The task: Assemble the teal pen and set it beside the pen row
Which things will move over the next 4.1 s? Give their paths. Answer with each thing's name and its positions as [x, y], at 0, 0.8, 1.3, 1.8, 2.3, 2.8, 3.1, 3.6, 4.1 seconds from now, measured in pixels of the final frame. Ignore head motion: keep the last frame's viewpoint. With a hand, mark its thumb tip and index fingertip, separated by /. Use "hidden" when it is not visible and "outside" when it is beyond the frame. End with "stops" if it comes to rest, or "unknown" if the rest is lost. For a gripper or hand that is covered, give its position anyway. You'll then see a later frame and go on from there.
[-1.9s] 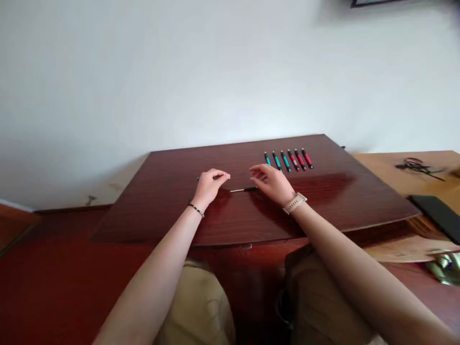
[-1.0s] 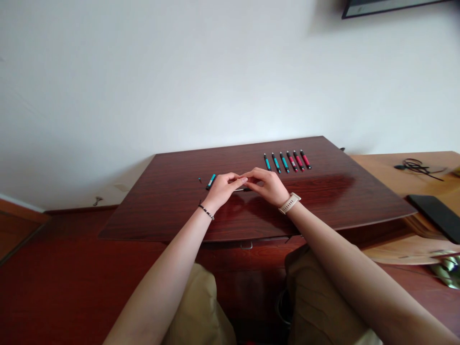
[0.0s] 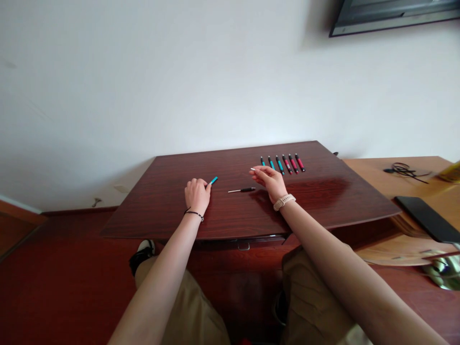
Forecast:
teal pen barrel: [212, 182] [237, 180] [236, 178] [237, 179] [236, 178] [230, 174] [224, 174] [227, 178] [229, 179]
black pen grip with refill: [245, 190] [245, 190] [245, 190] [245, 190] [245, 190] [245, 190] [244, 190] [251, 178] [252, 175]
left hand: [210, 184]/[207, 188] [232, 185]/[232, 185] [231, 184]/[232, 184] [232, 184]/[232, 185] [231, 183]/[231, 184] [227, 182]/[229, 180] [223, 181]/[222, 179] [223, 183]/[223, 182] [224, 184]/[225, 183]
right hand: [255, 170]/[254, 170] [250, 174]/[248, 172] [250, 172]/[248, 171] [251, 172]/[248, 170] [245, 178]/[240, 169] [246, 182]/[240, 166] [246, 191]/[243, 190] [254, 180]/[251, 178] [255, 177]/[252, 176]

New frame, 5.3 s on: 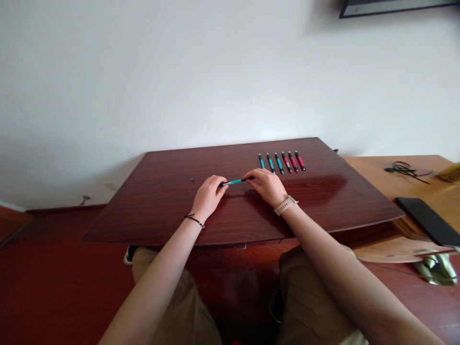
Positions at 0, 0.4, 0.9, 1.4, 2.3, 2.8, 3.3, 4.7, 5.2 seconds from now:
right hand: [248, 180]/[244, 180] [248, 181]/[243, 181] [247, 181]/[243, 182] [246, 181]/[242, 181] [247, 176]/[247, 171] [249, 172]/[246, 173] [246, 177]/[247, 178] stops

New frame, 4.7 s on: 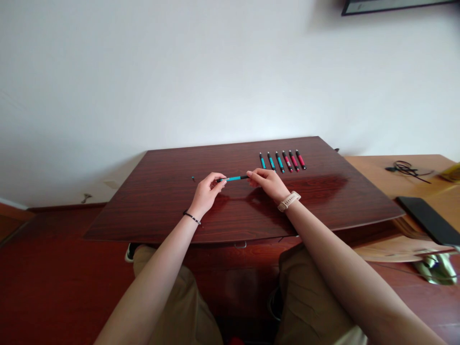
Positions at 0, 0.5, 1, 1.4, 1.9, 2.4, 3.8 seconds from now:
left hand: [226, 182]/[226, 179] [226, 183]/[226, 180] [226, 183]/[226, 178] [225, 182]/[225, 179] [224, 182]/[225, 180] [218, 176]/[221, 174] [219, 178]/[222, 178]
right hand: [248, 173]/[249, 183] [247, 175]/[248, 180] [248, 172]/[250, 182] [248, 175]/[248, 174] [248, 173]/[251, 179] [250, 172]/[250, 176] [250, 174]/[250, 172]

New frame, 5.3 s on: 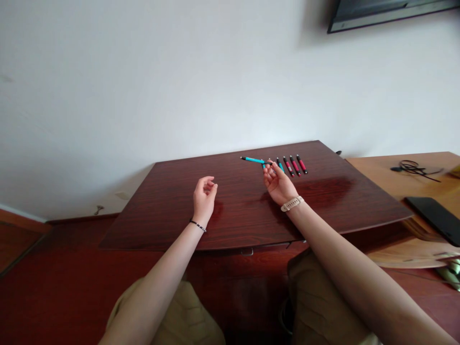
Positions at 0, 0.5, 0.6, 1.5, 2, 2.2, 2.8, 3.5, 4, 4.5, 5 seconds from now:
teal pen barrel: [252, 160] [250, 166] [249, 166] [236, 176] [235, 178] [237, 180] stops
black pen grip with refill: [268, 163] [266, 166] [265, 166] [251, 173] [250, 176] [252, 179] stops
small dark pen end cap: [199, 187] [199, 187] [197, 187] [220, 179] [220, 180] stops
left hand: [216, 185]/[214, 179] [203, 189]/[199, 177] [204, 189]/[205, 183] [220, 180]/[218, 177] [222, 179]/[219, 177] [222, 179]/[219, 177] [221, 180]/[218, 177] stops
right hand: [272, 163]/[272, 162] [271, 165]/[270, 164] [270, 165]/[269, 165] [256, 173]/[255, 171] [255, 175]/[254, 177] [256, 173]/[257, 185] [253, 180]/[253, 175] [251, 179]/[250, 180] stops

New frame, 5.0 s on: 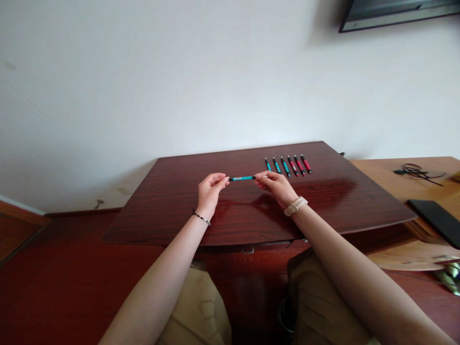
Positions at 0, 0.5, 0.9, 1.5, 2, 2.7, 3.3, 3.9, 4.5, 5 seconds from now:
right hand: [256, 176]/[256, 179] [256, 176]/[256, 185] [254, 179]/[254, 180] [256, 175]/[257, 183] [258, 173]/[258, 182] [257, 174]/[259, 184] [256, 174]/[256, 183] [253, 180]/[254, 184] [257, 174]/[256, 193] [254, 176]/[252, 187]

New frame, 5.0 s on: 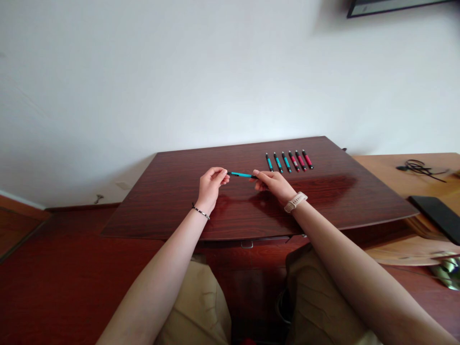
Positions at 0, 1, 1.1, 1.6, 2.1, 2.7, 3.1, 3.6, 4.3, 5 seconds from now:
teal pen barrel: [240, 174] [240, 175] [241, 175] [240, 174] [241, 174] [241, 175] [241, 175] [241, 175] [242, 175] [252, 178]
black pen grip with refill: [255, 176] [256, 178] [256, 177] [254, 175] [255, 175] [255, 176] [255, 177] [256, 176] [257, 177] [264, 169]
small dark pen end cap: [227, 172] [227, 173] [228, 173] [227, 173] [228, 173] [228, 173] [228, 174] [228, 174] [229, 173] [243, 186]
left hand: [227, 171]/[226, 172] [227, 171]/[226, 172] [228, 171]/[227, 172] [227, 172]/[227, 172] [227, 171]/[227, 172] [228, 171]/[227, 172] [228, 171]/[227, 172] [229, 171]/[227, 172] [229, 171]/[227, 172] [245, 190]/[244, 187]
right hand: [253, 171]/[251, 182] [256, 170]/[255, 186] [256, 169]/[255, 185] [253, 174]/[254, 179] [254, 173]/[257, 182] [255, 172]/[255, 183] [254, 173]/[255, 181] [255, 171]/[255, 182] [256, 170]/[256, 183] [265, 162]/[262, 171]

